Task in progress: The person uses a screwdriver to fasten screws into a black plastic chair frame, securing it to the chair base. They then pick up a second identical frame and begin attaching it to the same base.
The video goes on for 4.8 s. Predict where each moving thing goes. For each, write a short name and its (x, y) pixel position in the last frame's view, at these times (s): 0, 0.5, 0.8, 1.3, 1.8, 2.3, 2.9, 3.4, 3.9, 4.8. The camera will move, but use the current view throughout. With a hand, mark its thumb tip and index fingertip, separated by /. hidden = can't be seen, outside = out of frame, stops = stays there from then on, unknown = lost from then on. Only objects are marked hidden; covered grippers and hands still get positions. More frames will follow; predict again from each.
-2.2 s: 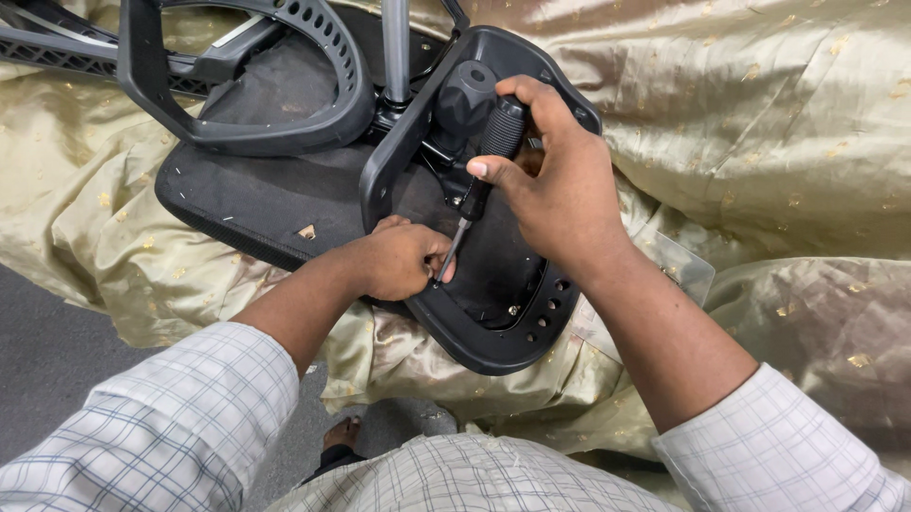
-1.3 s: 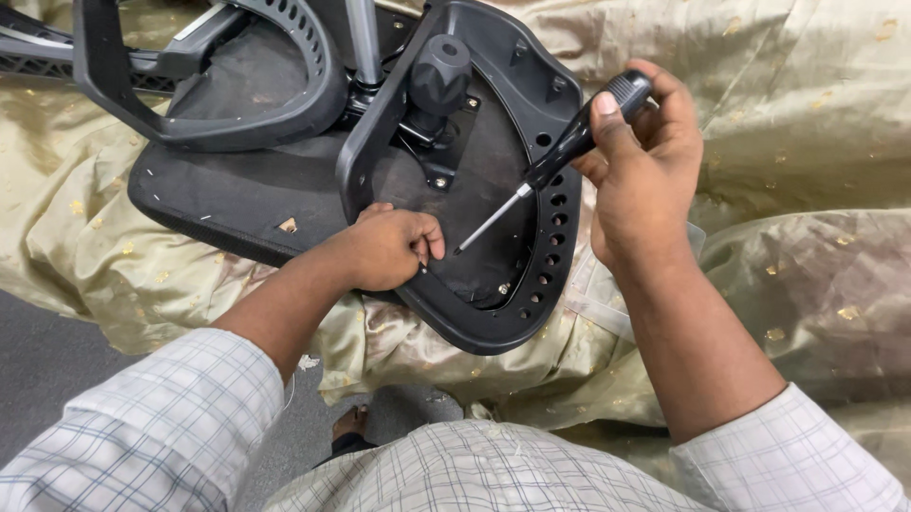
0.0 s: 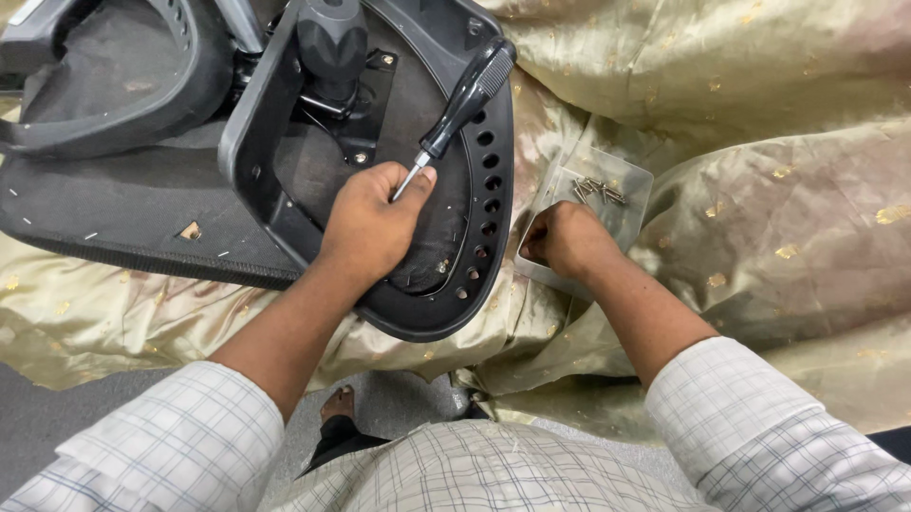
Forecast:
black-handled screwdriver: (443, 134) (424, 140) (449, 161) (478, 209) (466, 212) (468, 215) (469, 210) (464, 206) stops
left hand: (428, 172)/(416, 209) (413, 180)/(400, 215) (431, 232)/(408, 230) (428, 276)/(419, 261) (425, 314)/(424, 267) (424, 315)/(431, 270) (416, 306)/(427, 269) (424, 296)/(433, 268) (417, 296)/(437, 267) (422, 304)/(447, 285)
right hand: (533, 250)/(530, 243) (534, 246)/(536, 238) (541, 241)/(547, 236) (512, 235)/(511, 232) (437, 284)/(422, 271) (436, 291)/(424, 282) (436, 287)/(424, 281) (438, 286)/(428, 273) (434, 292)/(430, 269) (435, 311)/(436, 271)

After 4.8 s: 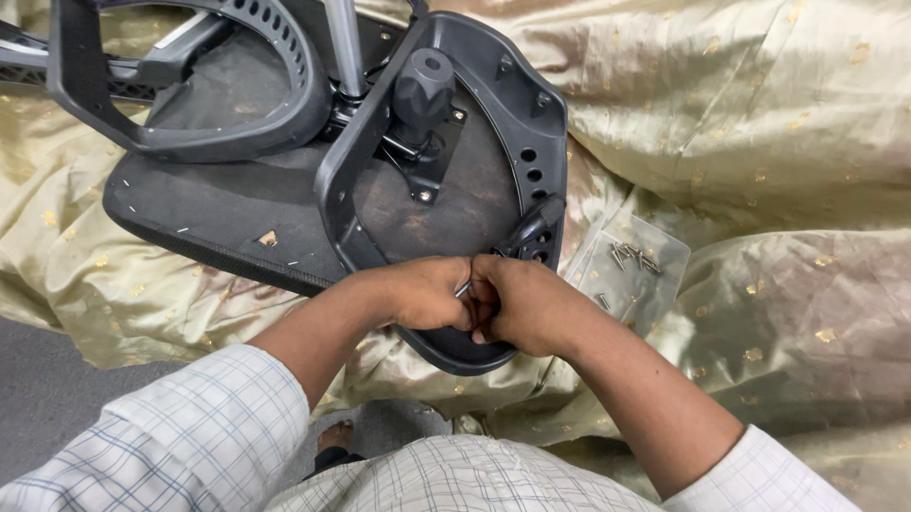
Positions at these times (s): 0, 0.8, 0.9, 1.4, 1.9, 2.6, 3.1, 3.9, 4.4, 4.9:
black-handled screwdriver: (512, 245) (509, 250) (518, 247) (556, 223) (567, 224) (575, 245) (586, 243) (566, 262) (559, 264) (551, 267)
left hand: (469, 331)/(493, 316) (467, 322)/(490, 289) (475, 325)/(495, 293) (484, 390)/(447, 347) (432, 389)/(455, 331) (439, 373)/(470, 315) (443, 372)/(466, 312) (448, 370)/(470, 311) (446, 369)/(471, 308) (466, 353)/(474, 310)
right hand: (481, 339)/(486, 302) (532, 221)/(557, 226) (538, 218)/(569, 216) (582, 205)/(644, 158) (587, 219)/(688, 144) (593, 239)/(698, 192) (609, 232)/(713, 188) (582, 250)/(669, 207) (571, 252)/(659, 211) (563, 255)/(646, 217)

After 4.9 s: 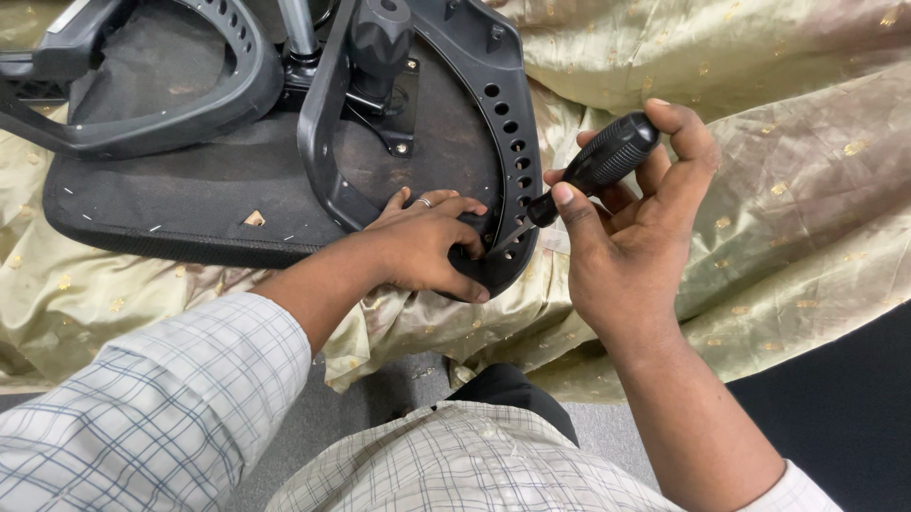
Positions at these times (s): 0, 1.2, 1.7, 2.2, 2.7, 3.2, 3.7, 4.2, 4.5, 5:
black-handled screwdriver: (558, 198) (575, 203) (558, 202) (556, 197) (563, 201) (580, 203) (573, 202) (570, 205) (569, 206) (557, 207)
left hand: (478, 308)/(473, 266) (475, 258)/(478, 256) (474, 262)/(476, 257) (464, 260)/(476, 258) (460, 262)/(472, 261) (468, 259)/(471, 270) (465, 268)/(465, 269) stops
right hand: (566, 185)/(651, 124) (587, 192)/(675, 137) (558, 201)/(636, 131) (557, 197)/(634, 125) (563, 200)/(648, 131) (595, 195)/(690, 138) (586, 198)/(680, 136) (577, 202)/(665, 142) (575, 205)/(662, 143) (560, 207)/(643, 148)

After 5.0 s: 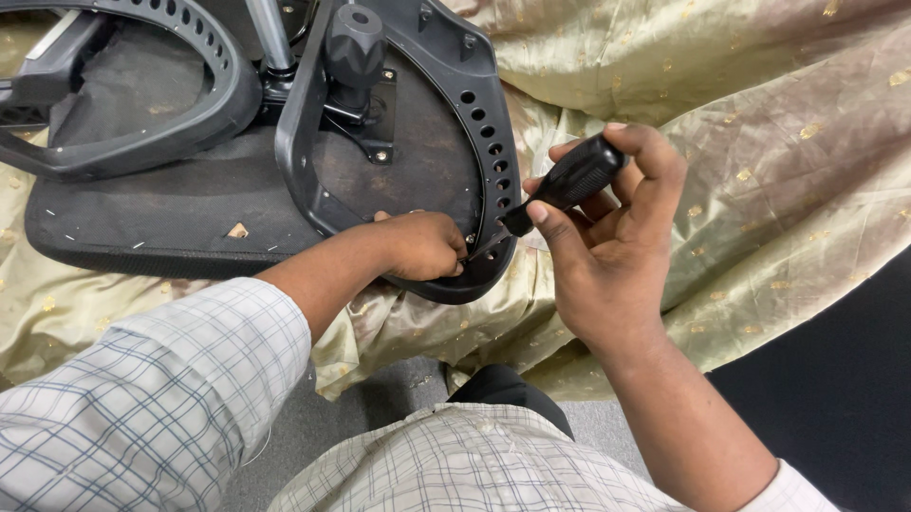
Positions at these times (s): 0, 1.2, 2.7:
black-handled screwdriver: (532, 206) (475, 186) (473, 181)
left hand: (456, 270)/(462, 268) (478, 305)/(453, 274) (481, 311)/(460, 279)
right hand: (536, 206)/(611, 145) (470, 156)/(486, 133) (467, 139)/(489, 112)

